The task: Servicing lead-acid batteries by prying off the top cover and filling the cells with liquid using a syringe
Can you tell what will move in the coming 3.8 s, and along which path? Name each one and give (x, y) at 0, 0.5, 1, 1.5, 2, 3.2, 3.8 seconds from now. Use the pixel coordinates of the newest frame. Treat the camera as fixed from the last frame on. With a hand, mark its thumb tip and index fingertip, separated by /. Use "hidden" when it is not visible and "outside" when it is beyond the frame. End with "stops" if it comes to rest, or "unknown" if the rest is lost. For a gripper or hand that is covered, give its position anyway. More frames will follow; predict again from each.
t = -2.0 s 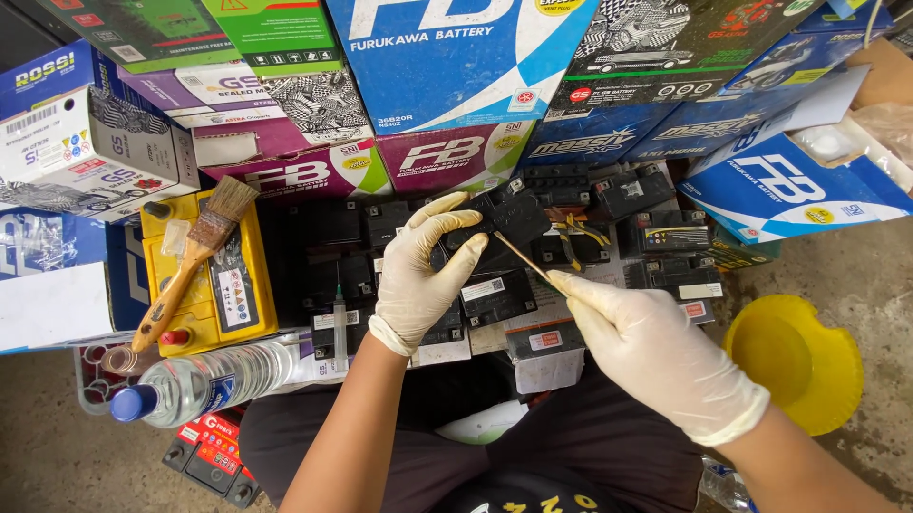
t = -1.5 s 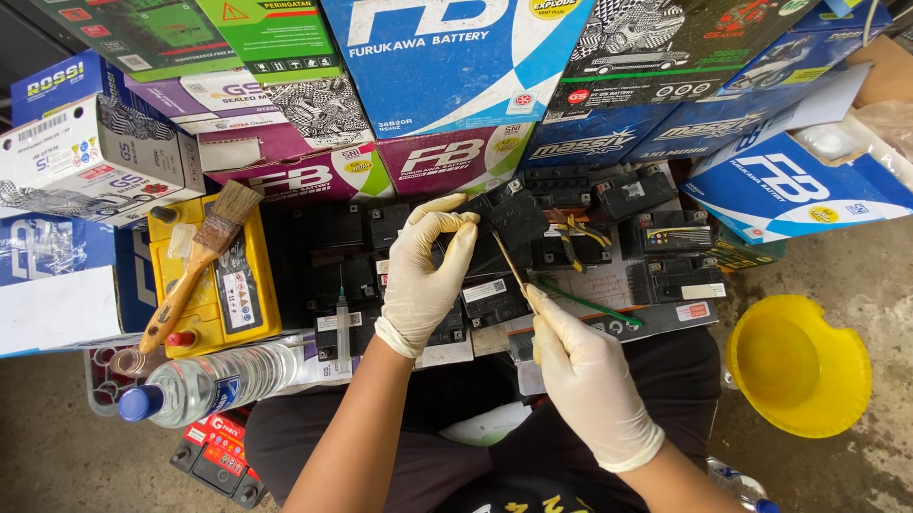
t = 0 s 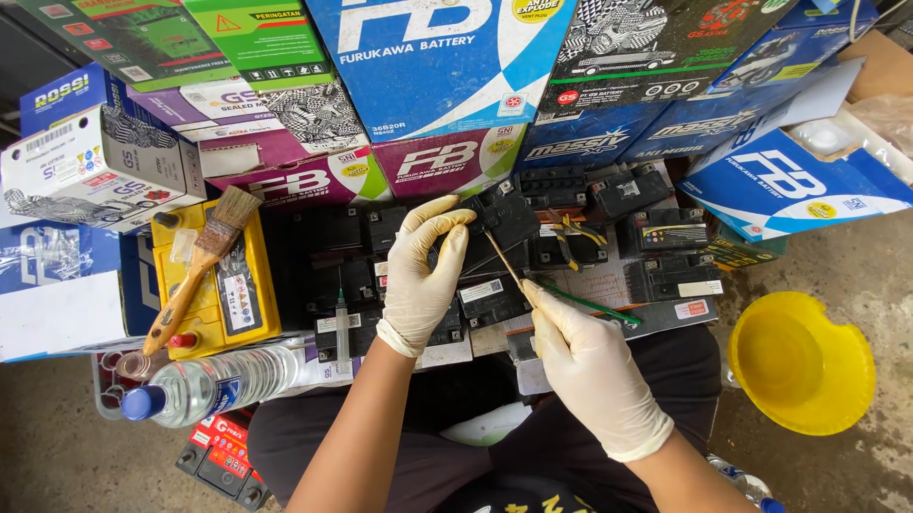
screwdriver: (525, 292) (516, 293) (515, 294) (553, 281) (554, 277) (538, 276) (537, 277)
left hand: (460, 229)/(472, 216) (461, 232)/(471, 217) (461, 231)/(469, 217) (460, 232)/(469, 216) (461, 232)/(471, 216) (462, 239)/(472, 213) (478, 242)/(469, 216)
right hand: (539, 318)/(521, 283) (530, 321)/(516, 286) (526, 321)/(515, 286) (573, 310)/(557, 273) (574, 297)/(551, 268) (551, 303)/(539, 268) (552, 305)/(537, 269)

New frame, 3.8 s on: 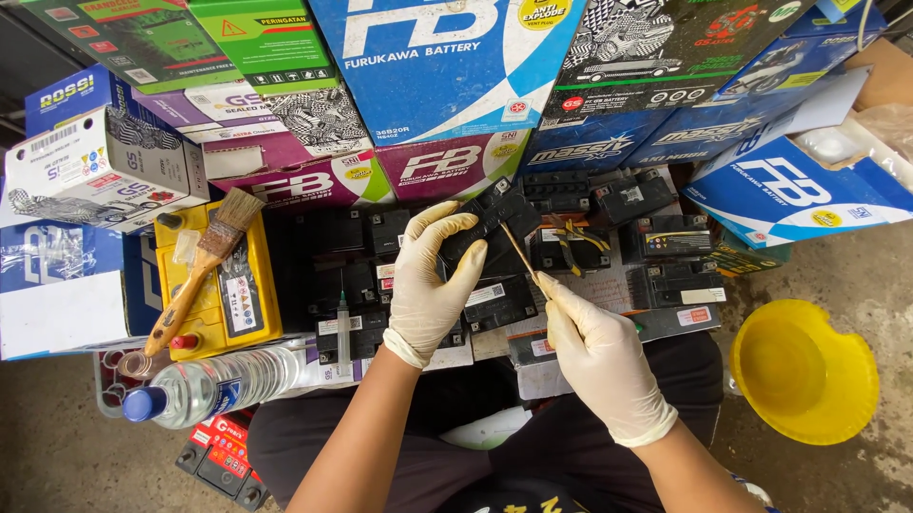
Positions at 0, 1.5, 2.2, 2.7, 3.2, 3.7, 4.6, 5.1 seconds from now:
screwdriver: (539, 284) (563, 275) (556, 268) (554, 268) (555, 270) (561, 271) (550, 264) (601, 231)
black battery cover strip: (479, 221) (487, 217) (485, 217) (486, 217) (486, 218) (490, 217) (486, 216) (428, 208)
left hand: (481, 247)/(472, 221) (495, 230)/(486, 204) (494, 232)/(486, 202) (493, 233)/(487, 205) (490, 232)/(486, 204) (491, 230)/(491, 198) (489, 232)/(484, 201) (417, 233)/(413, 205)
right hand: (554, 311)/(540, 276) (581, 299)/(566, 269) (570, 290)/(554, 259) (564, 289)/(548, 259) (569, 297)/(551, 265) (567, 281)/(542, 257) (557, 273)/(540, 245) (606, 271)/(596, 231)

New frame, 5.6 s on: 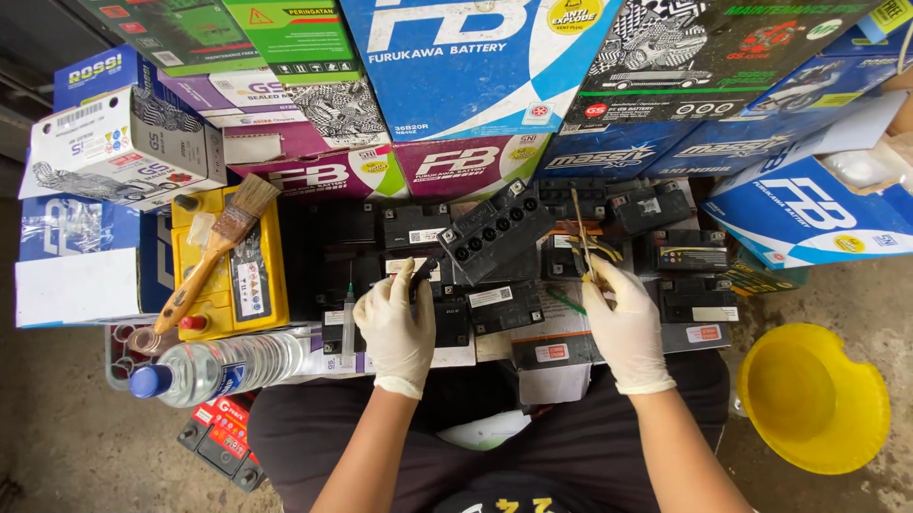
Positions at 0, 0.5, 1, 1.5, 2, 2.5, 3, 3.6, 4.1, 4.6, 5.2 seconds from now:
screwdriver: (586, 254) (555, 257) (556, 260) (574, 306) (400, 333) (373, 273) (361, 232) stops
clear syringe with green needle hub: (348, 326) (348, 326) (346, 318) (344, 320) (319, 327) (311, 318) (359, 393) (479, 255) (429, 172) stops
left hand: (424, 284)/(411, 262) (429, 292)/(414, 264) (368, 367)/(366, 335) (365, 360)/(361, 334) (356, 366)/(344, 347) (347, 356)/(329, 341) (367, 436)/(319, 394) (451, 288)/(441, 204) (469, 223)/(484, 185) (465, 223)/(484, 196) (465, 217)/(484, 183)
right hand: (587, 289)/(592, 261) (542, 264)/(547, 241) (545, 257)/(545, 235) (572, 334)/(576, 305) (398, 356)/(390, 342) (356, 282)/(372, 288) (424, 410)/(410, 381) (489, 249)/(514, 156) (490, 128)/(473, 103) (488, 145)/(473, 128) (484, 162)/(469, 145)

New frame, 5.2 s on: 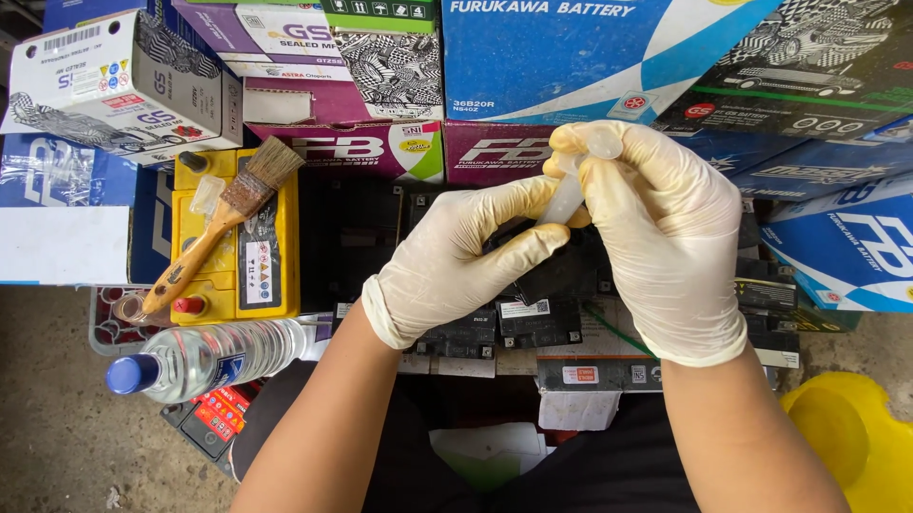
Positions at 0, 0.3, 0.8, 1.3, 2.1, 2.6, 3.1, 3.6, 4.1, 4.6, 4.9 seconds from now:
clear syringe with green needle hub: (569, 192) (563, 202) (551, 226) (549, 214) (547, 197) (551, 201) (551, 206) (555, 205) (556, 206) (557, 216) (558, 220)
left hand: (560, 237)/(584, 194) (554, 246)/(574, 211) (551, 266)/(560, 242) (558, 252)/(533, 251) (555, 239)/(563, 221) (556, 244)/(561, 231) (554, 245)/(558, 236) (555, 243)/(562, 236) (556, 245)/(565, 230) (528, 212)/(569, 164) (552, 193)/(593, 144)
right hand: (593, 167)/(579, 142) (587, 178)/(570, 170) (562, 195)/(540, 199) (567, 201)/(539, 186) (570, 158)/(553, 152) (573, 158)/(551, 148) (579, 156)/(553, 143) (582, 152)/(556, 137) (590, 149)/(558, 137) (587, 170)/(574, 155) (590, 175)/(564, 139)

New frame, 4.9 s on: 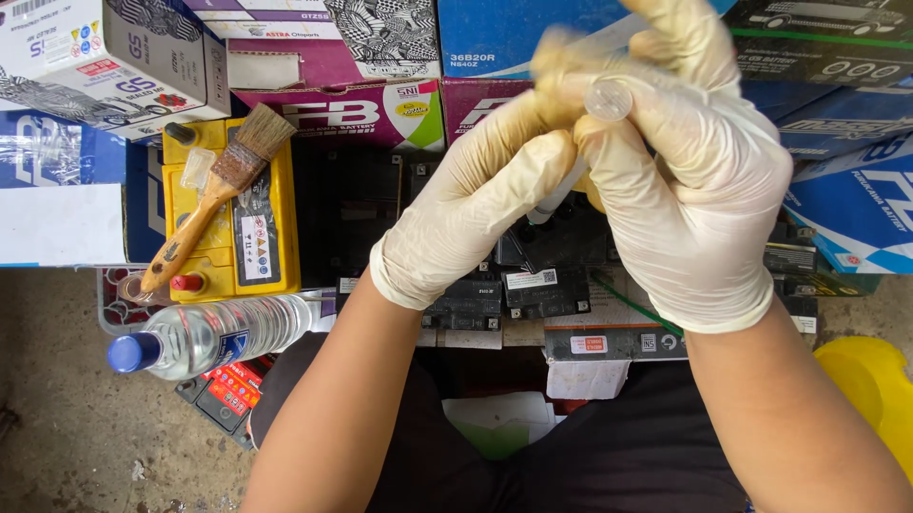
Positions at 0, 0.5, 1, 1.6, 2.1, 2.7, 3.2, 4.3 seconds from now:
clear syringe with green needle hub: (565, 178) (564, 173) (566, 168) (572, 157) (577, 156) (585, 152) (579, 159) (577, 154)
left hand: (557, 148)/(602, 93) (545, 150)/(592, 94) (553, 147)/(604, 109) (555, 153)/(583, 143) (556, 155)/(583, 167) (562, 160)/(598, 172) (559, 174)/(597, 202) (554, 171)/(587, 91)
right hand: (600, 120)/(570, 83) (591, 108)/(554, 91) (597, 93)/(560, 89) (595, 99)/(561, 81) (605, 83)/(565, 87) (608, 102)/(573, 97) (600, 115)/(559, 112) (607, 101)/(583, 114)

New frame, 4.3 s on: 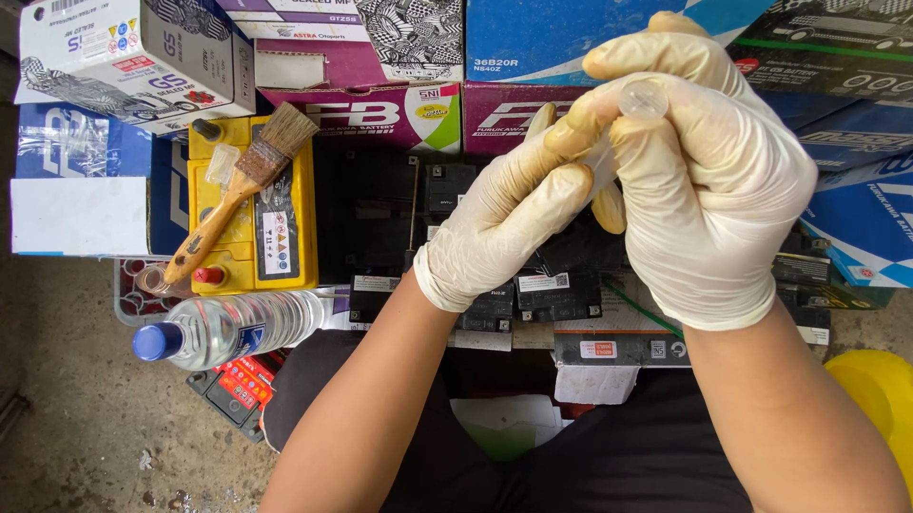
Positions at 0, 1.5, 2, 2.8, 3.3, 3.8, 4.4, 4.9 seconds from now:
clear syringe with green needle hub: (602, 160) (622, 142) (631, 137) (632, 140) stops
left hand: (577, 176)/(612, 99) (591, 176)/(640, 174) (596, 170)/(652, 153) (596, 175)/(644, 167) (594, 174)/(644, 169) stops
right hand: (638, 110)/(611, 121) (704, 24)/(616, 79) (732, 7)/(642, 57) (725, 38)/(636, 73) (717, 48)/(628, 76) (707, 55)/(626, 71) (700, 42)/(609, 85) (695, 60)/(617, 88)

